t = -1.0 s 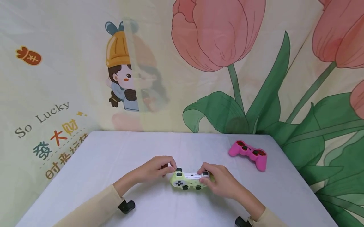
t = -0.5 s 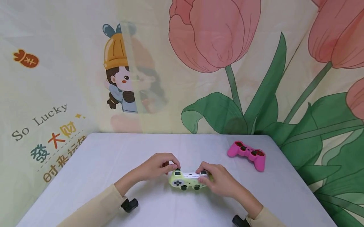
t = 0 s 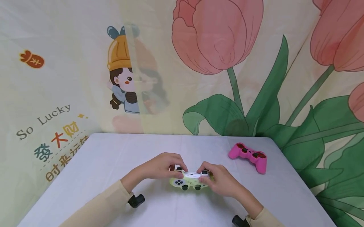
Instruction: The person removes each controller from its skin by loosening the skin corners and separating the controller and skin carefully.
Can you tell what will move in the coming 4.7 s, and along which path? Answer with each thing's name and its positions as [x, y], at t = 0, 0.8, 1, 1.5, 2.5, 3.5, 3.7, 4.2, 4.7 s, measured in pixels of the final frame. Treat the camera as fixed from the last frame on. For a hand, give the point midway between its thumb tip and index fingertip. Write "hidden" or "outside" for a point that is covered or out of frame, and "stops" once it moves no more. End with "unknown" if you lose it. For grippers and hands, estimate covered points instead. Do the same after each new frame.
left hand: [184, 175] [182, 174] [182, 174] [182, 174] [177, 173] [172, 174] stops

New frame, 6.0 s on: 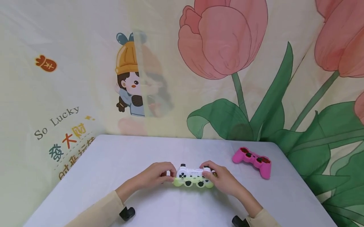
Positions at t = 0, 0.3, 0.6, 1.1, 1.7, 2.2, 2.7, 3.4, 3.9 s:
white game controller: [194, 174] [194, 173] [194, 172] [194, 172] [195, 171] [193, 172] [190, 173] [186, 180] [184, 183]
light green silicone controller skin: [194, 181] [194, 180] [194, 180] [194, 180] [194, 179] [193, 178] [190, 181] [185, 187] [184, 190]
left hand: [172, 181] [174, 178] [176, 178] [182, 173] [183, 173] [182, 170] [178, 172] [174, 179] [171, 183]
right hand: [199, 172] [199, 169] [201, 168] [202, 171] [203, 171] [203, 171] [201, 174] [198, 181] [195, 184]

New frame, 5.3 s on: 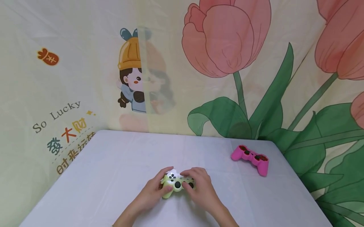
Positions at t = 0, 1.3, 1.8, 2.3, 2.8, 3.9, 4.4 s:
light green silicone controller skin: [177, 185] [172, 187] [174, 187] [174, 188] [176, 188] [184, 186] [184, 188]
right hand: [180, 181] [178, 182] [179, 190] [181, 193] [181, 185] [191, 184] [193, 191]

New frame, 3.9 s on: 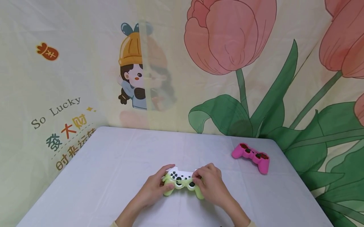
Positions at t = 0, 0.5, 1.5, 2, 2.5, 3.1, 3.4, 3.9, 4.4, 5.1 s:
right hand: [192, 182] [194, 189] [194, 188] [192, 186] [196, 181] [197, 178] [199, 176] [197, 179] [197, 180] [198, 183]

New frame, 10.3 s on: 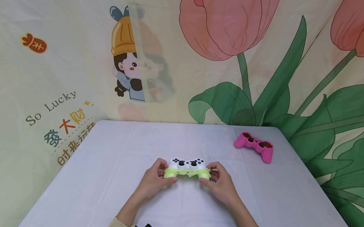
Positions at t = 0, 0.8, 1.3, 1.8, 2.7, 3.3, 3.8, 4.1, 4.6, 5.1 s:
light green silicone controller skin: [187, 172] [187, 175] [187, 175] [187, 174] [186, 177] [186, 181] [186, 180] [186, 180] [187, 175] [186, 175]
left hand: [171, 175] [169, 177] [170, 177] [171, 178] [173, 180] [173, 183] [172, 182] [171, 182] [171, 177] [170, 175]
right hand: [202, 175] [201, 179] [202, 180] [201, 176] [198, 182] [198, 183] [199, 183] [199, 183] [200, 177] [201, 177]

